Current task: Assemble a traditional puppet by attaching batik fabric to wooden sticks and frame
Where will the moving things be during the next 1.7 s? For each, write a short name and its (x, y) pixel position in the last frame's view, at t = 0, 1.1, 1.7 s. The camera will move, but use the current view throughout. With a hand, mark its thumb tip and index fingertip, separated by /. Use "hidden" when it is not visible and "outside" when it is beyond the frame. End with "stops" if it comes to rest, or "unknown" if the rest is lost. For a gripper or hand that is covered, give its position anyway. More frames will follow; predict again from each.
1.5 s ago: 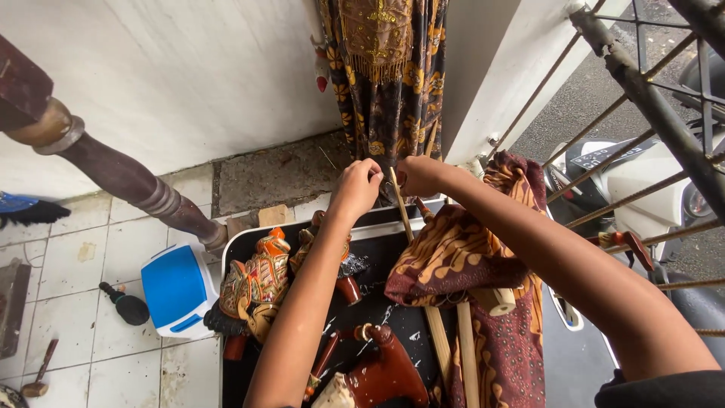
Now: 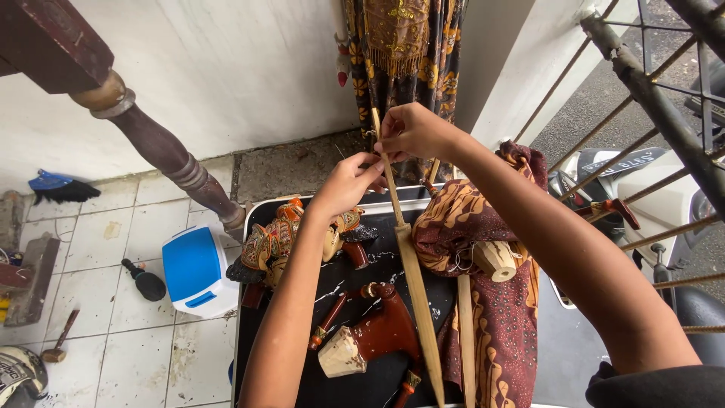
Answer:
long tapered bamboo stick: (409, 258) (462, 254) (492, 265)
left hand: (388, 163)/(387, 160) (441, 184)/(437, 184) (479, 192)/(471, 188)
right hand: (374, 148)/(384, 140) (447, 198)/(447, 163) (488, 248)/(482, 220)

